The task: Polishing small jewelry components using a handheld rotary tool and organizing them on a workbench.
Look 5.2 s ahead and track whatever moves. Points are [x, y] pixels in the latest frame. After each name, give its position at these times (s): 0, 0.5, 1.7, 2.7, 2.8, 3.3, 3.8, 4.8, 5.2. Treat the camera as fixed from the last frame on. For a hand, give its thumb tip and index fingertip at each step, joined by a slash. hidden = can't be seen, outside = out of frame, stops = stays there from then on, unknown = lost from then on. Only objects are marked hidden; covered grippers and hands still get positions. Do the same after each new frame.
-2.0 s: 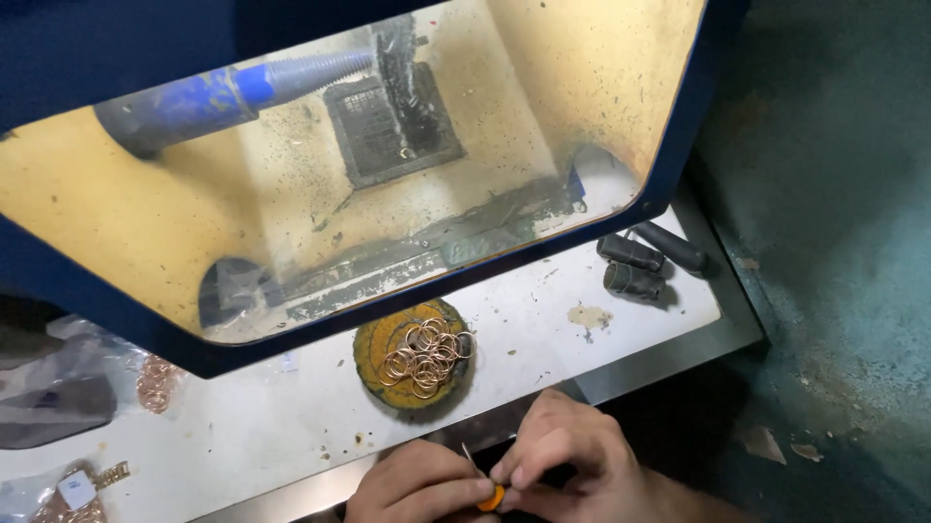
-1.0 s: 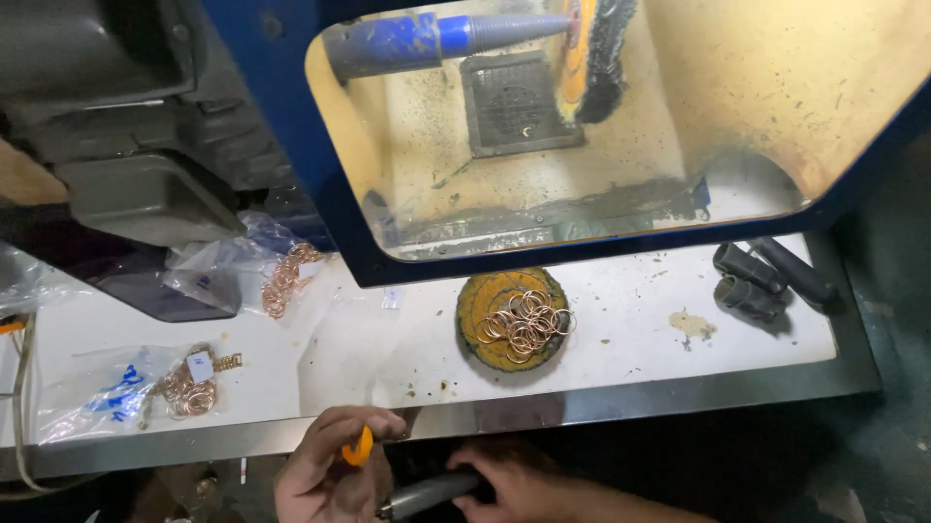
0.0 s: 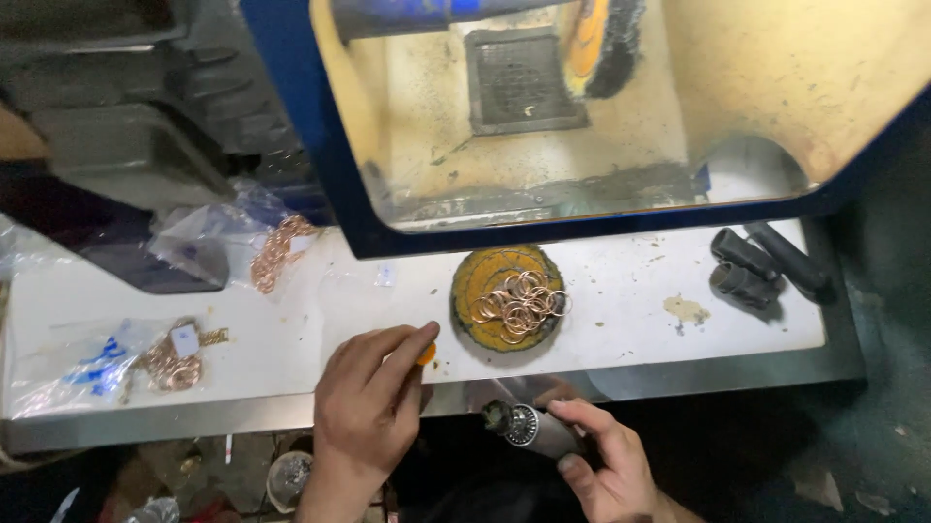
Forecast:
small orange polishing wheel bit: [426, 353] [420, 325] stops
grey rotary tool handpiece: [541, 431] [528, 448] [447, 413] [452, 410] [451, 411] [461, 413] [488, 413] [503, 408] [503, 409]
black-handled chuck key: [787, 257] [787, 257] hidden [525, 391] [524, 390] [532, 394] [557, 405] [579, 407] [570, 405]
worn dark polishing bit: [495, 417] [472, 434] [449, 357] [441, 371] [439, 371] [458, 372] [479, 385] [514, 388] [508, 382]
left hand: [414, 360]/[428, 328] [442, 438]/[452, 373] [407, 404]/[476, 374] [415, 399]/[474, 408] [421, 392]/[474, 406] [424, 388]/[484, 406] [457, 414]/[512, 403] [491, 408]/[523, 413] [501, 400]/[524, 424]
right hand: [568, 460]/[555, 407] [551, 480]/[552, 428] [839, 314]/[856, 302] [514, 409]/[511, 369] [510, 409]/[507, 369] [525, 409]/[520, 371] [539, 432]/[531, 379] [589, 415]/[568, 388] [593, 418]/[571, 402]

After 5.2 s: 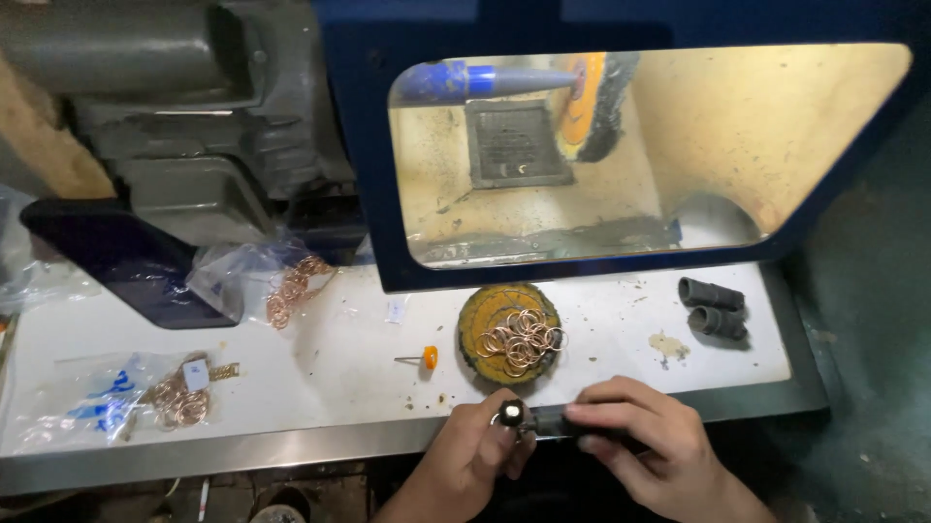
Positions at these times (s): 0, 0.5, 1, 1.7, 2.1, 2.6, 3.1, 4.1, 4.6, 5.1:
small orange polishing wheel bit: [429, 357] [429, 357] [429, 357] [429, 357] [429, 357] [429, 357] [429, 357] [499, 326] [497, 330] [492, 337]
grey rotary tool handpiece: [514, 431] [530, 435] [533, 441] [527, 451] [524, 457] [539, 466] [551, 473] [572, 398] [566, 407] [567, 409]
black-handled chuck key: [575, 427] [599, 428] [668, 357] [672, 350] stops
worn dark polishing bit: [511, 414] [530, 414] [539, 419] hidden hidden [692, 225] stops
left hand: [515, 421]/[531, 449] [529, 428]/[543, 449] [540, 432]/[538, 459] unknown
right hand: [596, 438]/[575, 425] [604, 449]/[592, 453] [657, 379]/[661, 353] [712, 357]/[711, 338] [712, 232]/[707, 198] [548, 460]/[513, 441] [576, 483]/[541, 463] [588, 439]/[585, 376] [584, 445]/[580, 385] [584, 450]/[579, 391]

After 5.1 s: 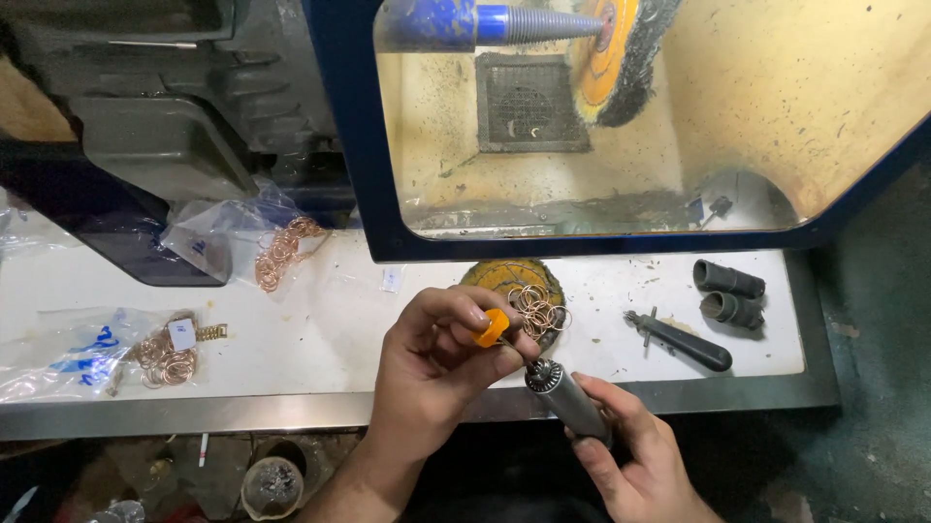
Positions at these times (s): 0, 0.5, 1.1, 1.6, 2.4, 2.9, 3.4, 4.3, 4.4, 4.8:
small orange polishing wheel bit: [492, 328] [505, 343] [480, 372] [461, 377] [524, 462] [547, 453] [545, 457] [565, 452] [576, 442] [491, 416]
grey rotary tool handpiece: [567, 400] [551, 405] [533, 414] [490, 410] [526, 456] [527, 447] [522, 452] [537, 449] [545, 441] [507, 420]
black-handled chuck key: [684, 341] [684, 341] [684, 341] [684, 345] [600, 451] [610, 458] [602, 457] [596, 467] [603, 460] [667, 336]
left hand: [512, 357]/[479, 329] [519, 369]/[495, 344] [493, 393]/[538, 413] [470, 393]/[512, 425] [546, 460]/[529, 471] [575, 464]/[543, 462] [564, 462]/[541, 458] [577, 455]/[543, 457] [583, 448]/[542, 451] [537, 436]/[529, 436]
right hand: [582, 444]/[582, 380] [570, 445]/[571, 386] [567, 459]/[570, 423] [684, 360]/[699, 329] [629, 461]/[602, 425] [600, 487]/[628, 438] [601, 463]/[604, 430] [581, 465]/[585, 435] [581, 461]/[587, 447] [652, 353]/[673, 309]

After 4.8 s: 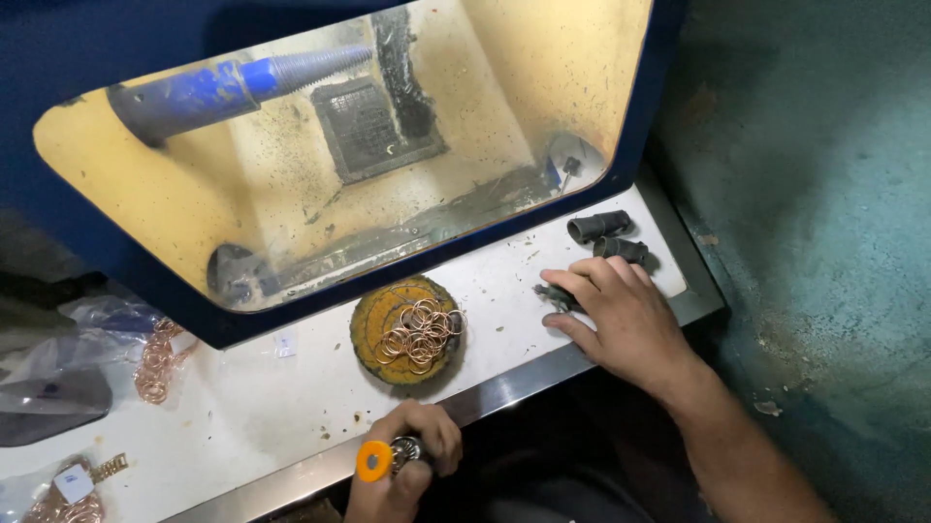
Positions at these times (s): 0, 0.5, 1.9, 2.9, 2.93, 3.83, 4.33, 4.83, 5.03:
small orange polishing wheel bit: [374, 461] [704, 379] [643, 336] [605, 255] [611, 259] hidden hidden hidden hidden
grey rotary tool handpiece: [406, 452] [652, 397] [665, 367] [626, 302] [630, 305] hidden hidden hidden hidden
black-handled chuck key: [569, 301] [574, 327] stops
black rubber finger guard: [599, 227] [599, 227] [599, 227] [577, 284] [580, 283] [423, 381] [314, 450] [387, 406] [396, 405]
black rubber finger guard: [621, 251] [621, 251] [399, 490] [538, 472] [537, 472] [423, 482] [359, 488] [413, 434] [421, 433]
pile of copper-coloured rings: [419, 334] [419, 334] [419, 334] [419, 334] [419, 334] [419, 334] [419, 334] [431, 326] [456, 312]
left hand: [427, 461]/[441, 455] [633, 427]/[655, 349] [408, 494]/[426, 474] [549, 467]/[537, 373] [548, 467]/[538, 375] unknown
right hand: [550, 326]/[553, 281] [675, 405]/[661, 350] [603, 380]/[608, 346] [592, 300]/[621, 284] [593, 300]/[623, 285] outside/[405, 518] [433, 442]/[405, 422] [425, 349]/[421, 334] [450, 321]/[444, 309]

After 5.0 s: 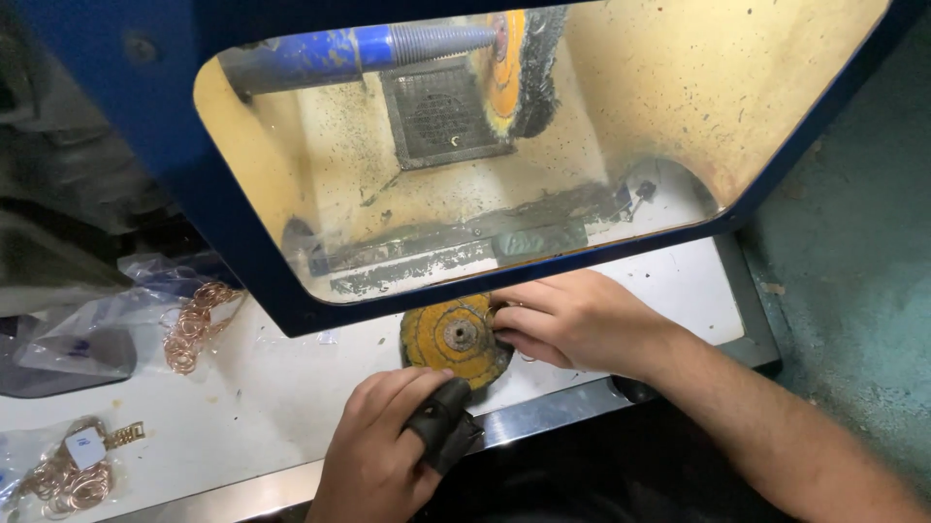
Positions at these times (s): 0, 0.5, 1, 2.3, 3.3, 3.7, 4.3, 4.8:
black-handled chuck key: [628, 386] [644, 314] [646, 294] stops
black rubber finger guard: [438, 411] [438, 408] [407, 395] [422, 392] [414, 380] [403, 373] [427, 393] [426, 383]
black rubber finger guard: [457, 443] [452, 444] [427, 454] [438, 430] [442, 421] [440, 424] [444, 428] [449, 420]
pile of copper-coloured rings: [505, 323] [532, 297] stops
single copper-coloured ring: hidden [587, 327] [597, 318] [470, 359] [499, 363] [484, 349] [494, 339] [485, 354]
left hand: [454, 437]/[451, 392] [444, 440]/[435, 409] [451, 430]/[428, 367] [442, 429]/[435, 375] [447, 411]/[449, 366] [451, 416]/[444, 368] [446, 416]/[442, 379] [458, 408]/[452, 365]
right hand: [506, 333]/[501, 320] [617, 339]/[621, 324] [593, 332]/[600, 323] [488, 379]/[474, 352] [511, 359]/[514, 337] [496, 352]/[493, 339] [510, 352]/[495, 334] [498, 355]/[497, 347]

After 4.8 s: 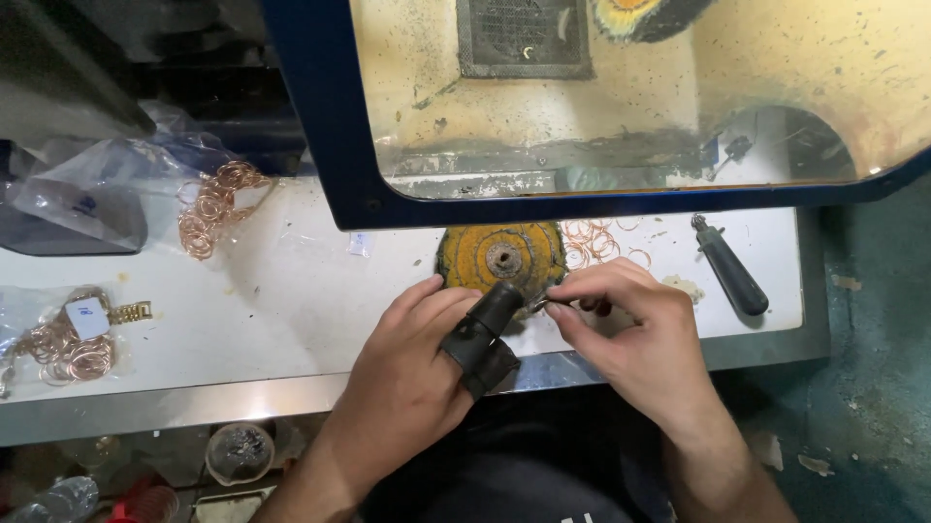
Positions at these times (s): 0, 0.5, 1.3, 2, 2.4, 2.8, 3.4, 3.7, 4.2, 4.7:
black rubber finger guard: [482, 324] [499, 298] [517, 303] [511, 302] [511, 298] stops
black rubber finger guard: [492, 369] [509, 355] [528, 341] [528, 340] [527, 339] stops
single copper-coloured ring: hidden [638, 261] [638, 261] [650, 271] [552, 270] [548, 298] [545, 301] stops
left hand: [503, 358]/[504, 310] [508, 342]/[510, 271] [521, 334]/[529, 288] [529, 335]/[520, 291] [516, 334]/[516, 295] [523, 331]/[520, 292] [509, 331]/[519, 298] [504, 326]/[522, 294] [513, 320]/[520, 289] [510, 321]/[519, 293]
right hand: [553, 307]/[554, 298] [546, 321]/[578, 317] [553, 321]/[569, 306] [640, 263]/[644, 253] [561, 264]/[559, 255] [554, 305]/[558, 296] [559, 308]/[555, 301] [548, 312]/[549, 308] [543, 317]/[539, 308] [541, 316]/[542, 300]

